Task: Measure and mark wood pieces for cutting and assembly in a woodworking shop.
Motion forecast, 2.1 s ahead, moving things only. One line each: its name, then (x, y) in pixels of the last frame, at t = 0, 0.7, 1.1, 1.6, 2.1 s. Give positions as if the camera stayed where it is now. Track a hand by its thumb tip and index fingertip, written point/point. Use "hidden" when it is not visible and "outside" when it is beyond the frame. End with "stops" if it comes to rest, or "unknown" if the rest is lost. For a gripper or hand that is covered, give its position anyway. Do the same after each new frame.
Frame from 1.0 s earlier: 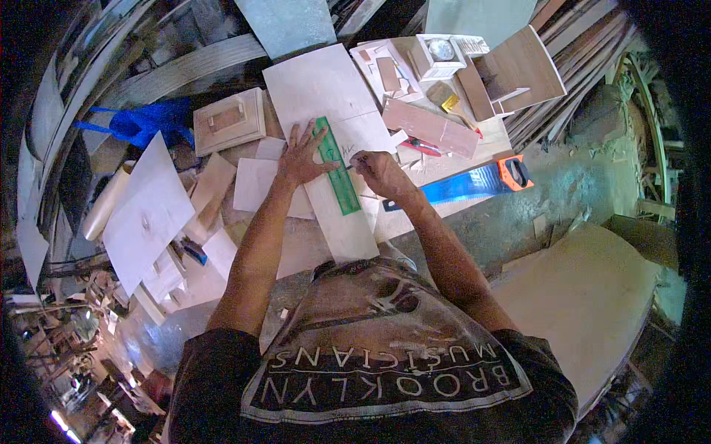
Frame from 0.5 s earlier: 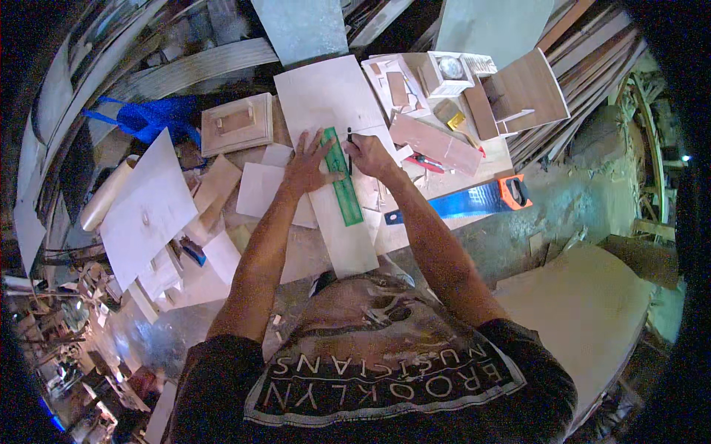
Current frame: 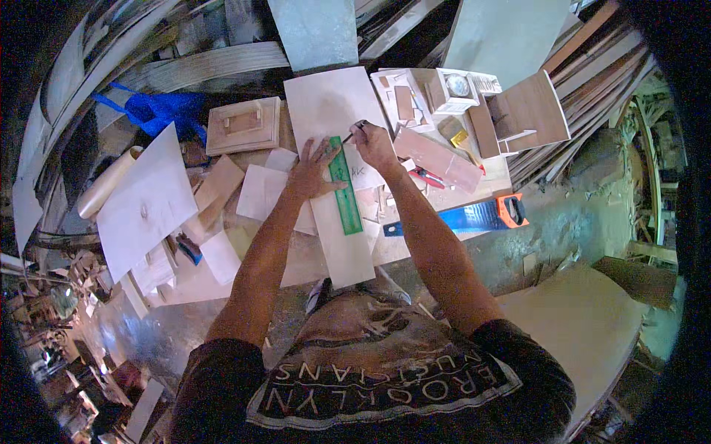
green plastic ruler: (339, 182) (334, 177) (347, 170) (431, 209) (407, 211)
L-shaped marked plywood sheet: (337, 139) (337, 139) (337, 139) (340, 155) (344, 164)
right hand: (354, 130)/(354, 133) (334, 218)/(354, 191) (359, 209)/(373, 198) (444, 245)/(454, 231) (433, 238)/(440, 219)

